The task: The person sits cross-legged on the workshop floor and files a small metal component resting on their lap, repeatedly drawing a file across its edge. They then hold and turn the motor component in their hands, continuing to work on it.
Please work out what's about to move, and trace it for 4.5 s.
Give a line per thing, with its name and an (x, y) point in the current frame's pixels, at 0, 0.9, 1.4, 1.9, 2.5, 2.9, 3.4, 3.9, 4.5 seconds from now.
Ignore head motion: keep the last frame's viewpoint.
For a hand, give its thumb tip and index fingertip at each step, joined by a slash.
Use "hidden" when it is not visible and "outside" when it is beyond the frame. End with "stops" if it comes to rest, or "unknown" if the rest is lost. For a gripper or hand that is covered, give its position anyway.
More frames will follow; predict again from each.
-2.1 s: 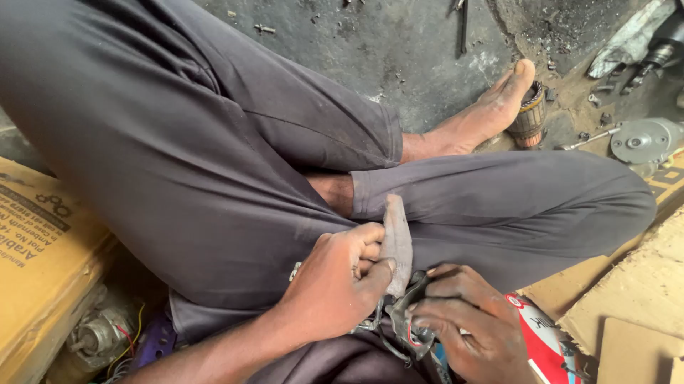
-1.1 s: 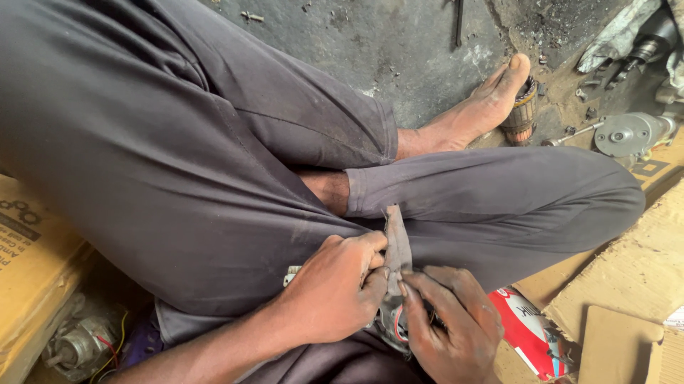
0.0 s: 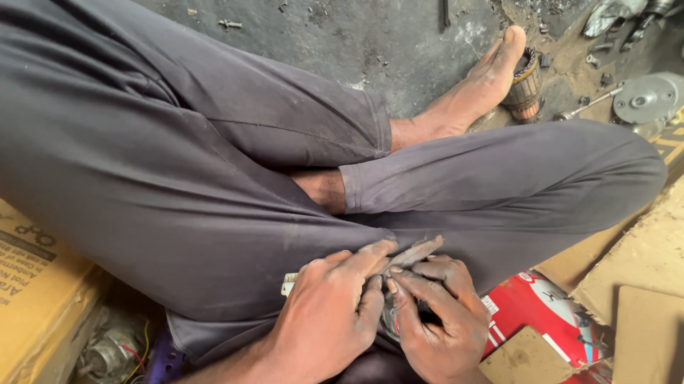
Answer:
grey strip of sandpaper: (410, 257) (407, 251) (410, 254) (409, 252) (410, 253) (411, 252) (409, 246) (405, 238) (410, 240)
metal motor brush housing with wired connector: (397, 317) (394, 313) (381, 312) (386, 315) (383, 317) (388, 317) (385, 313) (394, 305) (387, 309)
left hand: (372, 287)/(387, 243) (372, 280)/(384, 227) (368, 284)/(377, 215) (369, 280)/(371, 207) (370, 273)/(374, 211) (374, 269)/(367, 204) (368, 265)/(364, 203) (370, 267)/(363, 202) (370, 257)/(361, 198)
right hand: (396, 284)/(400, 273) (402, 273)/(409, 260) (385, 285)/(388, 276) (397, 275)/(399, 268) (390, 276)/(395, 267) (398, 276)/(401, 266) (396, 271)/(400, 265) (403, 259)/(409, 252) (398, 269)/(399, 260)

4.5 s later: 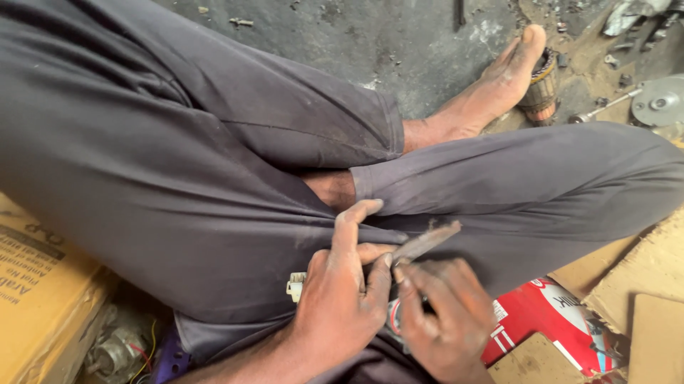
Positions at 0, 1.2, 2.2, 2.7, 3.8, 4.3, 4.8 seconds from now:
right hand: (408, 273)/(409, 264) (408, 271)/(411, 262) (403, 269)/(407, 259) (413, 254)/(419, 248) (412, 258)/(418, 250) (395, 271)/(398, 278) (412, 258)/(416, 252)

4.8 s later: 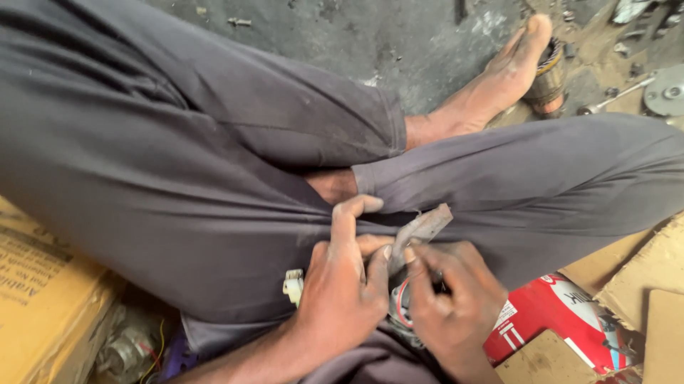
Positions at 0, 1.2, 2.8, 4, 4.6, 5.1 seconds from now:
grey strip of sandpaper: (418, 234) (416, 234) (431, 177) (426, 238) (420, 247) (421, 237)
metal motor brush housing with wired connector: (402, 306) (401, 306) hidden (407, 326) (402, 326) (407, 320)
left hand: (382, 254)/(373, 201) (378, 254)/(372, 204) (410, 175)/(389, 123) (397, 277)/(394, 204) (388, 287)/(393, 222) (392, 271)/(386, 209)
right hand: (417, 255)/(421, 249) (414, 254)/(417, 249) (396, 291)/(394, 285) (417, 282)/(425, 271) (410, 279)/(414, 270) (416, 278)/(420, 267)

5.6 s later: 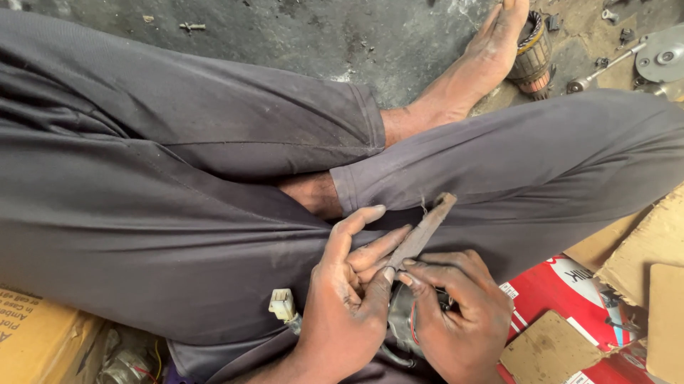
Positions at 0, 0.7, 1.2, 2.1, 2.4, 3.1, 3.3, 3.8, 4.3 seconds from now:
metal motor brush housing with wired connector: (404, 327) (414, 325) (416, 321) (415, 323) (412, 322) (411, 326) (413, 320) (409, 328) (412, 327)
left hand: (389, 277)/(380, 211) (391, 282)/(383, 216) (392, 282)/(387, 213) (393, 275)/(385, 211) (391, 269)/(377, 204) (387, 269)/(373, 201) (387, 266)/(373, 196) (386, 267)/(370, 197) (387, 267)/(374, 189)
right hand: (414, 280)/(413, 267) (413, 310)/(427, 283) (428, 329)/(436, 304) (425, 272)/(429, 265) (420, 268)/(426, 258) (415, 265)/(421, 259) (418, 263)/(423, 255) (413, 265)/(417, 259) (416, 272)/(416, 261)

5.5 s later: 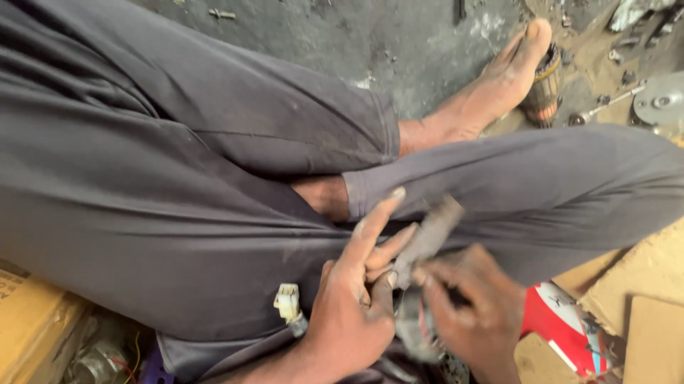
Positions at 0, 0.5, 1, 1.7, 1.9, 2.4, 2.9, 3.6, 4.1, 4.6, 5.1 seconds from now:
grey strip of sandpaper: (424, 243) (425, 242) (424, 244) (422, 245) (422, 244) (423, 242) (429, 249) (435, 254) (433, 253) (431, 246) (430, 256)
metal motor brush housing with wired connector: (417, 326) (418, 327) (410, 333) (422, 324) (421, 325) (423, 325) (427, 330) (423, 339) (419, 334) (423, 335) (417, 337)
left hand: (386, 275)/(393, 192) (385, 276)/(384, 186) (383, 277)/(385, 190) (385, 280)/(386, 189) (383, 280)/(386, 190) (387, 276)/(381, 185) (390, 292)/(386, 195) (396, 295)/(391, 200) (388, 290)/(390, 200) (389, 287)/(392, 198) (390, 289)/(404, 213)
right hand: (418, 276)/(420, 271) (421, 274)/(425, 265) (413, 282)/(418, 275) (422, 278)/(423, 274) (417, 279)/(421, 272) (429, 292)/(437, 284) (446, 297)/(454, 289) (428, 298)/(435, 286) (428, 290)/(429, 280) (427, 284)/(434, 274) (417, 289)/(417, 282)

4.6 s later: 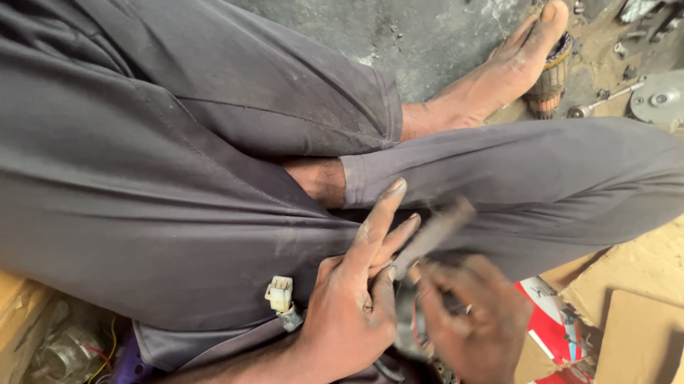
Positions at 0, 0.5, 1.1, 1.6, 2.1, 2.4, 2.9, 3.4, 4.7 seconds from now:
grey strip of sandpaper: (429, 237) (428, 247) (428, 247) (428, 244) (426, 245) (428, 251) (424, 265) (394, 271) (379, 289)
metal motor brush housing with wired connector: (414, 325) (408, 328) (408, 330) (417, 323) (414, 326) (417, 330) (408, 332) (398, 329) (387, 328)
left hand: (382, 278)/(392, 186) (384, 280)/(404, 202) (384, 278)/(389, 189) (383, 288)/(384, 179) (382, 292)/(375, 180) (386, 295)/(392, 191) (397, 291)/(420, 235) (394, 288)/(405, 264) (378, 284)/(391, 261)
right hand: (420, 275)/(427, 265) (410, 279)/(410, 273) (417, 288)/(407, 271) (428, 277)/(439, 263) (443, 301)/(454, 288) (441, 298)/(451, 285) (422, 300)/(433, 288) (405, 300)/(419, 288) (401, 283)/(407, 271)

